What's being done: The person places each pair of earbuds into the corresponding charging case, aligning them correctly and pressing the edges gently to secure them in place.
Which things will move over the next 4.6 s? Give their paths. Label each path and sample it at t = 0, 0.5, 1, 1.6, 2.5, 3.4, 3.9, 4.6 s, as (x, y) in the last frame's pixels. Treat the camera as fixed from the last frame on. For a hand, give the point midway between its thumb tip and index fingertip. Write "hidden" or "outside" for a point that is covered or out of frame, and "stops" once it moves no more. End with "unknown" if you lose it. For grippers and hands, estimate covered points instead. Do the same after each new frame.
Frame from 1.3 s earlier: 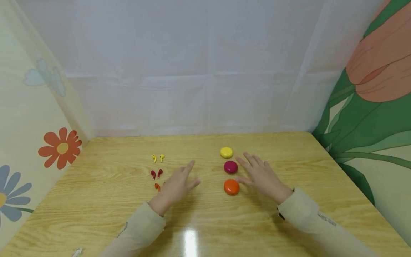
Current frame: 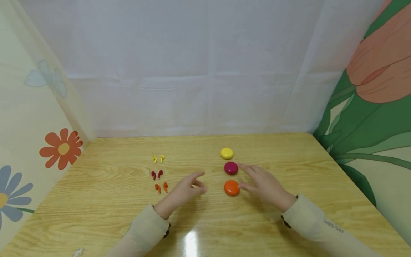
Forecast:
left hand: (209, 182) (211, 184) (214, 184) (217, 187) (223, 188) (227, 189) (229, 190) (230, 191)
right hand: (243, 176) (243, 178) (243, 179) (242, 180) (241, 184) (240, 186) (239, 188) (239, 189)

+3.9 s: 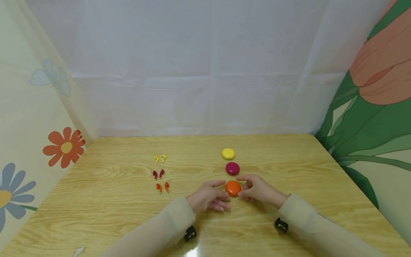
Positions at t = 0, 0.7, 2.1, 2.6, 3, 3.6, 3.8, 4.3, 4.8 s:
orange charging case: (233, 188) (233, 188) (232, 183) (230, 179) (229, 177) stops
left hand: (230, 190) (232, 191) (234, 187) (232, 183) (231, 179) (229, 176) stops
right hand: (240, 189) (240, 190) (237, 184) (236, 181) (235, 179) (233, 179) (232, 179) stops

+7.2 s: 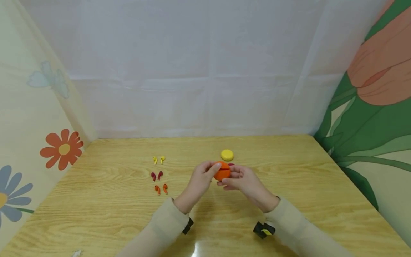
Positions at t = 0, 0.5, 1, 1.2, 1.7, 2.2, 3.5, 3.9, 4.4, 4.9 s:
left hand: (225, 166) (224, 166) (217, 168) (212, 169) (199, 171) (188, 172) (170, 179) (163, 183) (159, 191) (159, 196)

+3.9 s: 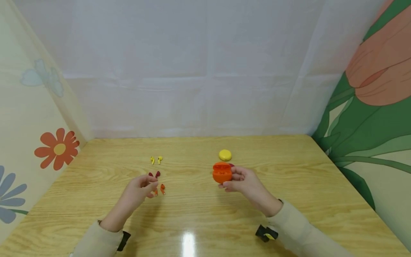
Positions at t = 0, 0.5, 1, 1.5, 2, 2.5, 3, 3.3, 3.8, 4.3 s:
orange earbud: (155, 191) (155, 191) (155, 191) (155, 191) (153, 188) (153, 187) (150, 182) (152, 175) (157, 171) (159, 170)
left hand: (160, 184) (156, 192) (156, 197) (157, 200) (157, 199) (156, 198) (153, 194) (155, 185) (160, 179) (165, 178)

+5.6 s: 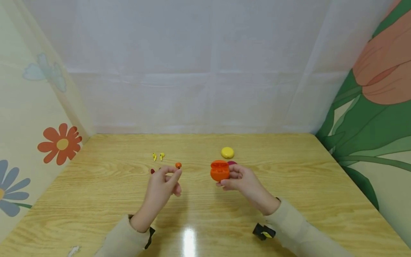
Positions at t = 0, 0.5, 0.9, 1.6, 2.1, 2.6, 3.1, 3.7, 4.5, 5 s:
orange earbud: (178, 166) (184, 164) (187, 163) (193, 165) (198, 165) (202, 164) (208, 162) (212, 167) stops
left hand: (184, 174) (191, 171) (194, 170) (201, 173) (205, 172) (210, 171) (216, 170) (217, 174) (202, 179) (190, 182)

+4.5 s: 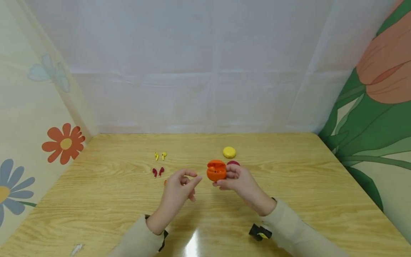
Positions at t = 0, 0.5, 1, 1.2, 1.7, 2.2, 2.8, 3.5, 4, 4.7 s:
left hand: (203, 179) (192, 182) (183, 183) (180, 184) (173, 186) (169, 188) (166, 191) (168, 193) (170, 194) (168, 191)

